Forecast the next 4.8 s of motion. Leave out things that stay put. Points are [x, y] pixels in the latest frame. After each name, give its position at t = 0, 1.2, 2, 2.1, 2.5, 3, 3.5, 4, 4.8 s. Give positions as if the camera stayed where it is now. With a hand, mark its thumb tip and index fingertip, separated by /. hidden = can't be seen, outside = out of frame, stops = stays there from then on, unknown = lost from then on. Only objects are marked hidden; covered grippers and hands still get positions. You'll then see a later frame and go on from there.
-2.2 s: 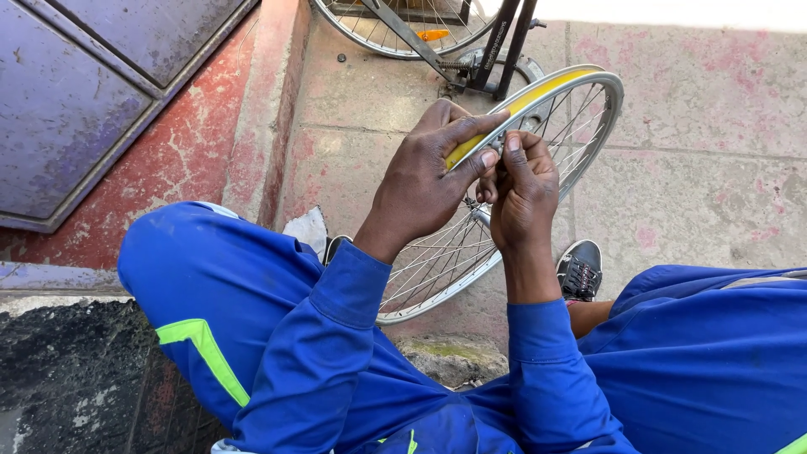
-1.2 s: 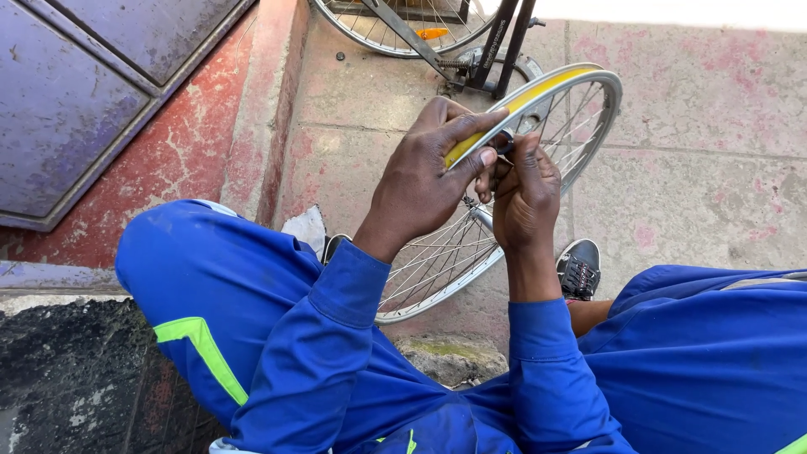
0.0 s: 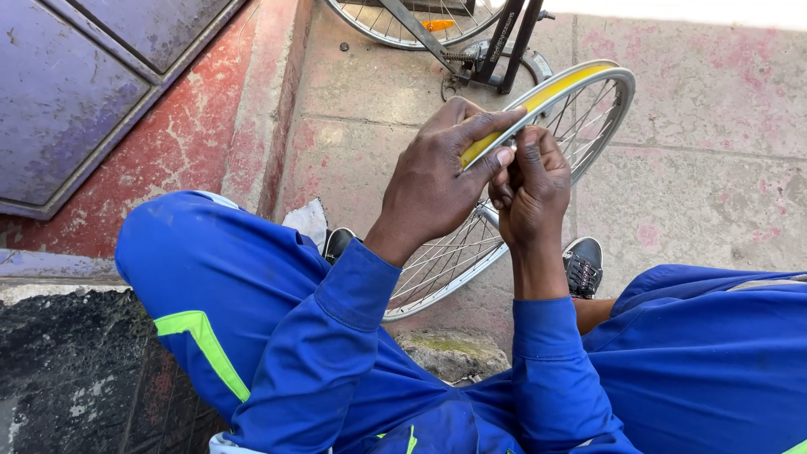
silver bicycle wheel with yellow rim tape: [489, 212] [481, 198] [485, 205] [489, 213] [482, 213] [478, 215] stops
small ring-shaped metal spoke wrench: [513, 146] [497, 157] [501, 141] [522, 128] [507, 128] [506, 129] [500, 135] [535, 138] [504, 138]
left hand: [504, 155]/[518, 118] [484, 116]/[493, 92] [474, 121]/[484, 89] [489, 122]/[485, 114] [488, 137]/[475, 122] [489, 134]/[497, 100] [484, 139]/[484, 102] [493, 160]/[488, 106] [494, 153]/[498, 93]
right hand: [539, 132]/[521, 137] [512, 147]/[488, 172] [500, 148]/[496, 135] [521, 136]/[523, 112] [500, 145]/[512, 117] [517, 144]/[506, 121] [497, 158]/[511, 122] [534, 158]/[548, 127] [500, 152]/[515, 119]

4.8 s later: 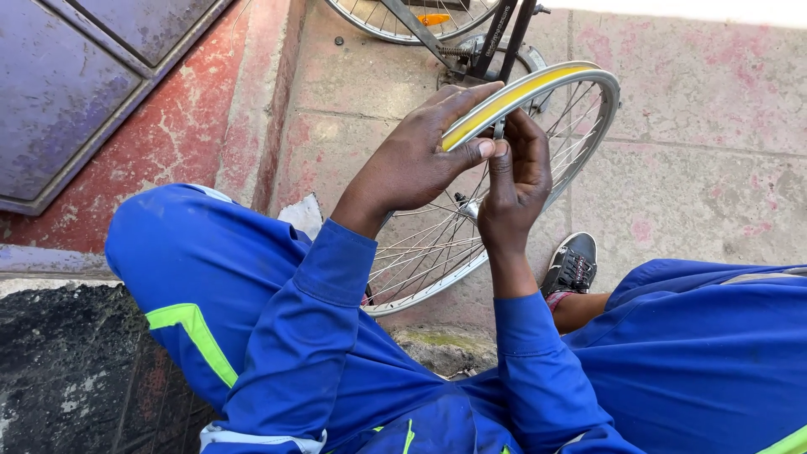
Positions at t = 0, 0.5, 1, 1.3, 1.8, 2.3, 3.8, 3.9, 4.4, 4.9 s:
small ring-shaped metal spoke wrench: [499, 129] [501, 126] [509, 123] [506, 126] [527, 122] [518, 124] [514, 133] [514, 133] [509, 144] [511, 146]
left hand: [490, 144]/[494, 84] [488, 136]/[494, 79] [495, 138]/[501, 79] [494, 138]/[499, 81] [498, 142]/[512, 67] [501, 131]/[499, 128] [496, 143]/[493, 131] [498, 141]/[495, 129] [490, 142]/[494, 131] [497, 143]/[487, 143]
right hand: [496, 143]/[511, 110] [503, 144]/[508, 107] [516, 137]/[515, 111] [514, 143]/[505, 122] [518, 142]/[515, 132] [496, 140]/[517, 133] [491, 144]/[539, 131] [492, 144]/[545, 135] [499, 140]/[536, 156] [503, 137]/[522, 163]

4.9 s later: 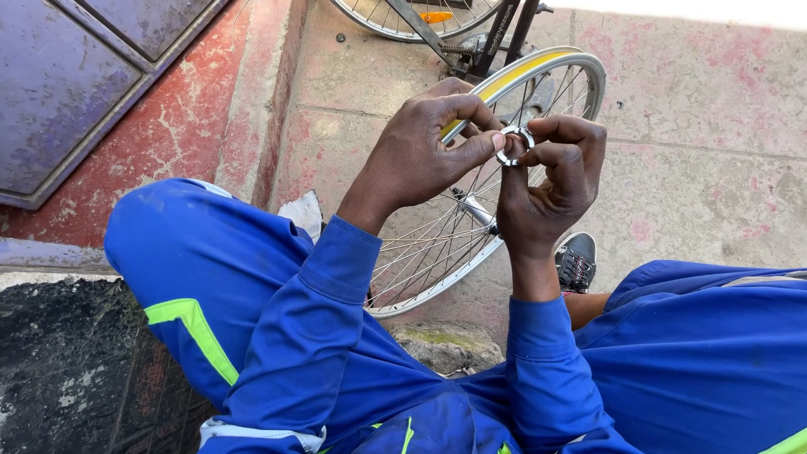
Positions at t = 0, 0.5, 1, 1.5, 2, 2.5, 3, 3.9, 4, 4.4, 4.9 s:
small ring-shaped metal spoke wrench: [513, 145] [507, 143] [512, 138] [514, 126] [515, 122] [511, 123] [510, 135] [540, 129] [540, 129] [523, 131] [527, 127]
left hand: [500, 141]/[489, 141] [491, 145]/[479, 143] [481, 146]/[504, 120] [484, 148]/[505, 74] [491, 143]/[505, 84] [490, 142]/[505, 87] [497, 146]/[504, 89] [513, 152]/[518, 96] [513, 152]/[520, 96] [509, 146]/[511, 89] [502, 146]/[508, 92]
right hand: [505, 136]/[524, 162] [500, 169]/[520, 148] [521, 139]/[524, 130] [515, 135]/[509, 113] [528, 133]/[521, 100] [513, 136]/[523, 105] [520, 136]/[523, 114] [536, 134]/[545, 119] [538, 135]/[553, 134] [510, 140]/[532, 116] [516, 139]/[523, 122]

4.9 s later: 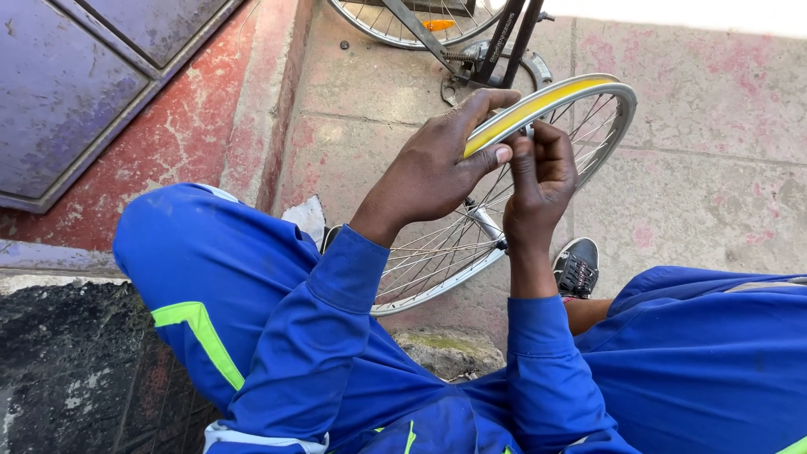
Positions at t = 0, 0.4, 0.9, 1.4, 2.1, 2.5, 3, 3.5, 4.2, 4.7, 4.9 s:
right hand: [518, 143]/[525, 126] [535, 137]/[545, 128] [553, 136]/[519, 137] [538, 140]/[518, 121] [548, 136]/[535, 131] [515, 146]/[537, 114] [542, 136]/[511, 126] [506, 145]/[532, 115] [517, 146]/[542, 117] [527, 142]/[529, 121] [545, 136]/[539, 129]

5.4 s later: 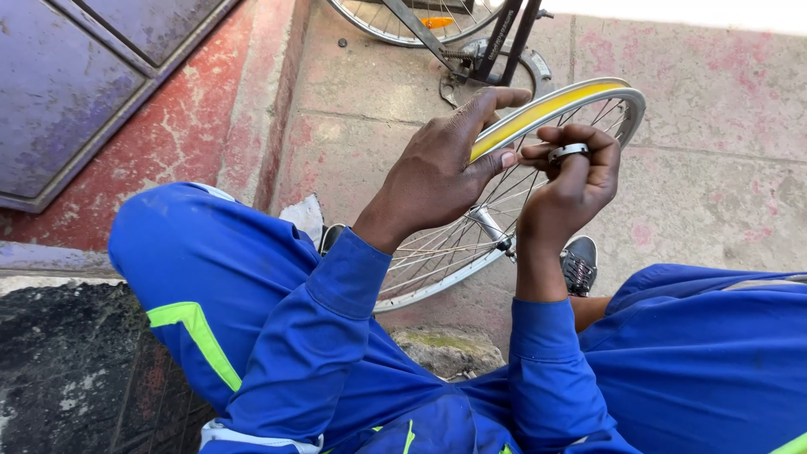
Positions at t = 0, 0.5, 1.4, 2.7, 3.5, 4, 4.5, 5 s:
silver bicycle wheel with yellow rim tape: [488, 219] [493, 198] [488, 206] [484, 209] [481, 204] [479, 199] [477, 198] [484, 190]
small ring-shaped metal spoke wrench: [569, 151] hidden hidden hidden hidden [492, 259] [471, 254] [471, 254]
left hand: [513, 154]/[519, 91] [498, 159]/[499, 115] [488, 182]/[495, 131] [487, 183]/[498, 130] [502, 159]/[507, 118] [479, 126]/[490, 101] [481, 124]/[491, 94] [492, 128]/[501, 85]
right hand: [576, 155]/[573, 131] [534, 130]/[539, 117] [539, 127]/[538, 135] [599, 126]/[578, 129] [572, 171]/[566, 174] [500, 245]/[495, 248] [545, 133]/[556, 132] [499, 185]/[497, 163]

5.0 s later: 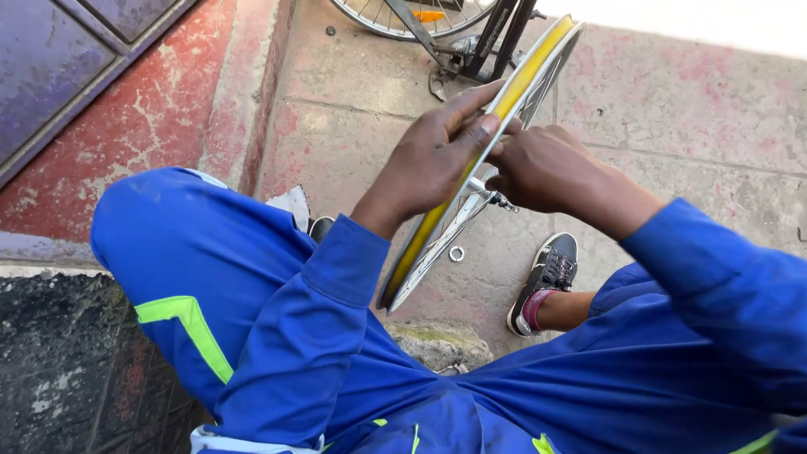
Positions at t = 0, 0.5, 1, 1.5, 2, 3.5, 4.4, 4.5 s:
silver bicycle wheel with yellow rim tape: [479, 187] [495, 194] [500, 186] [502, 182] [508, 191] [539, 202] [547, 204] [547, 204]
left hand: [492, 124]/[501, 81] [522, 157]/[537, 111] [518, 170]/[534, 132] [506, 163]/[522, 125] [503, 158]/[524, 136] [408, 134]/[437, 145] [510, 163]/[523, 151] [506, 158]/[519, 144]
right hand: [492, 182]/[491, 160] [487, 187]/[485, 174] [483, 181]/[480, 168] [490, 167]/[485, 152] [467, 174]/[462, 171] [644, 142]/[661, 107] [621, 131]/[661, 108] [622, 132]/[662, 108]

